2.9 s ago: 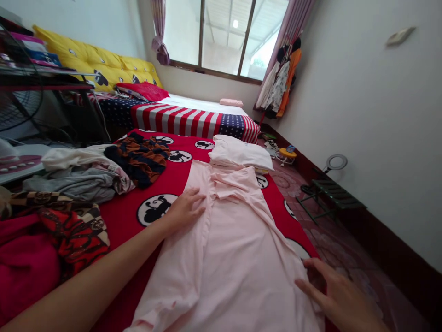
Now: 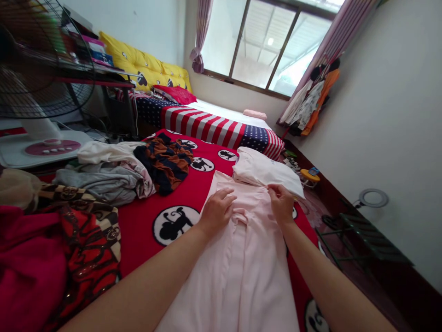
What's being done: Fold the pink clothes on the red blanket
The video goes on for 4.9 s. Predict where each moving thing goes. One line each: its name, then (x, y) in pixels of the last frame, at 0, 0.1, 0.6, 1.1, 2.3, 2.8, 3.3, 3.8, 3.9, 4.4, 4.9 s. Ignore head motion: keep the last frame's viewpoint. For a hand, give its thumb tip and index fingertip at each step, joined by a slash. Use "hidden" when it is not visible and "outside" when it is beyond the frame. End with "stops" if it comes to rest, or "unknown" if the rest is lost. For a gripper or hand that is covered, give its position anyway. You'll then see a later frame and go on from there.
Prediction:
pale pink printed T-shirt: (238, 251) (235, 253) (234, 263) (235, 264) (235, 247) (239, 246) (241, 246) (237, 243) stops
left hand: (231, 205)/(236, 197) (235, 207)/(235, 195) (236, 212)/(242, 202) (233, 211)/(243, 211) (237, 204)/(237, 204) (279, 199)/(277, 194) (276, 190)/(272, 190) (263, 183)/(264, 182) (254, 183)/(253, 184) (245, 186)/(245, 186) (237, 201)/(243, 188)
right hand: (268, 189)/(265, 185) (262, 197)/(261, 191) (261, 224)/(261, 207) (256, 258)/(247, 252) (275, 214)/(275, 214) (275, 216)/(276, 217) (279, 218)/(279, 222) (278, 218)/(280, 222) (278, 218)/(280, 222) (278, 217)/(280, 222) (268, 217)/(266, 209)

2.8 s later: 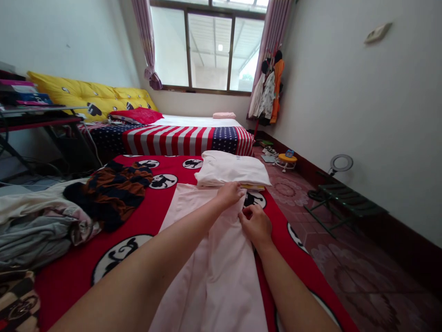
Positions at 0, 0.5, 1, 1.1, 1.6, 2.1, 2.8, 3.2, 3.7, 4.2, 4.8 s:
pale pink printed T-shirt: (211, 258) (212, 257) (207, 256) (206, 257) (205, 255) (202, 258) (202, 259) (202, 257) (205, 260) (201, 264) (195, 287)
left hand: (243, 194)/(242, 189) (240, 186)/(236, 187) (224, 183)/(225, 182) (215, 186)/(216, 186) (205, 192)/(207, 192) (197, 210)/(202, 194) (192, 200)/(189, 199) (197, 207)/(194, 208) (195, 189)/(193, 190) (169, 229)/(179, 219) outside
right hand: (242, 213)/(243, 214) (246, 213)/(247, 217) (245, 214)/(248, 217) (246, 214)/(248, 217) (245, 212)/(247, 217) (231, 217)/(227, 209) (230, 217)/(226, 214) (230, 217)/(226, 214) (230, 216)/(226, 214) (231, 217)/(227, 215) outside/(241, 321)

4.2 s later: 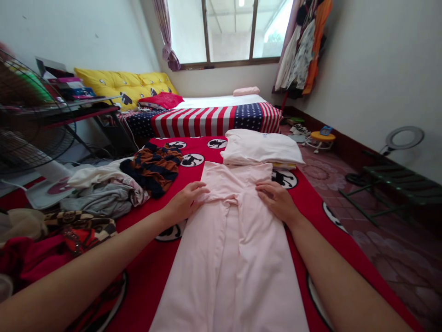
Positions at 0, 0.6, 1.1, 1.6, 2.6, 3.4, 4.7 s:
pale pink printed T-shirt: (232, 231) (230, 246) (227, 245) (238, 221) (238, 226) (238, 226) (225, 225)
left hand: (202, 200)/(210, 192) (164, 303)/(196, 289) outside (196, 193)/(208, 207) (211, 198)/(210, 186) (220, 212)/(228, 205) (198, 189)/(201, 184)
right hand: (259, 193)/(255, 191) (304, 297)/(273, 277) outside (276, 210)/(267, 218) (256, 195)/(253, 186) (241, 185)/(238, 189) (220, 204)/(216, 190)

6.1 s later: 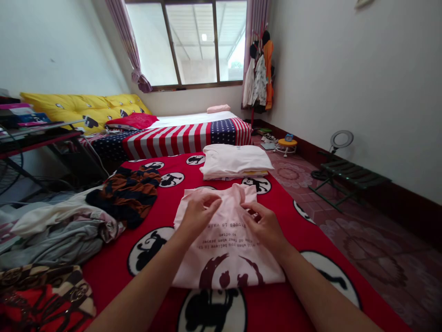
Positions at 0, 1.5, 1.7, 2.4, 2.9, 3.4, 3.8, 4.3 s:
pale pink printed T-shirt: (224, 232) (223, 235) (224, 235) (223, 234) (223, 234) (224, 233) (216, 233) (215, 235)
left hand: (219, 200)/(218, 197) (178, 263)/(170, 265) (178, 270)/(174, 266) (179, 247)/(176, 237) (190, 202)/(184, 194) (197, 199)/(192, 195) (201, 206)/(205, 201) (205, 208)/(210, 210)
right hand: (244, 214)/(240, 208) (249, 212)/(252, 199) (253, 210)/(254, 196) (248, 200)/(251, 192) (246, 194)/(245, 189) (250, 192)/(248, 186) (211, 203)/(202, 195) (212, 205)/(209, 203)

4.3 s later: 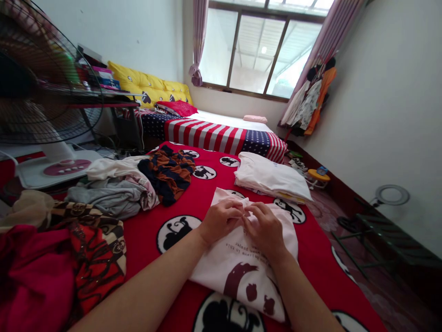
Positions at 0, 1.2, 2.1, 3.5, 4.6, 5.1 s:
left hand: (242, 216)/(247, 219) (246, 222)/(248, 224) (239, 210)/(242, 207) (245, 226)/(249, 220) (229, 206)/(227, 192) (228, 206)/(227, 193)
right hand: (248, 215)/(245, 211) (249, 213)/(251, 213) (245, 212)/(251, 215) (256, 208)/(258, 217) (256, 214)/(253, 208) (285, 218)/(289, 228)

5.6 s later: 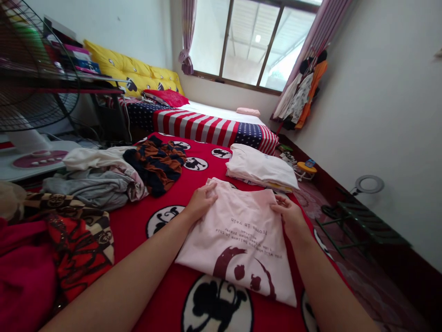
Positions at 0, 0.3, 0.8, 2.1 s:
pale pink printed T-shirt: (240, 235) (241, 234) (237, 226) (239, 230)
left hand: (217, 195)/(217, 182) (217, 196)/(216, 183) (217, 193)/(217, 182) (232, 214)/(233, 197)
right hand: (271, 204)/(273, 197) (272, 204)/(277, 201) (218, 246)/(217, 233) (253, 221)/(255, 207)

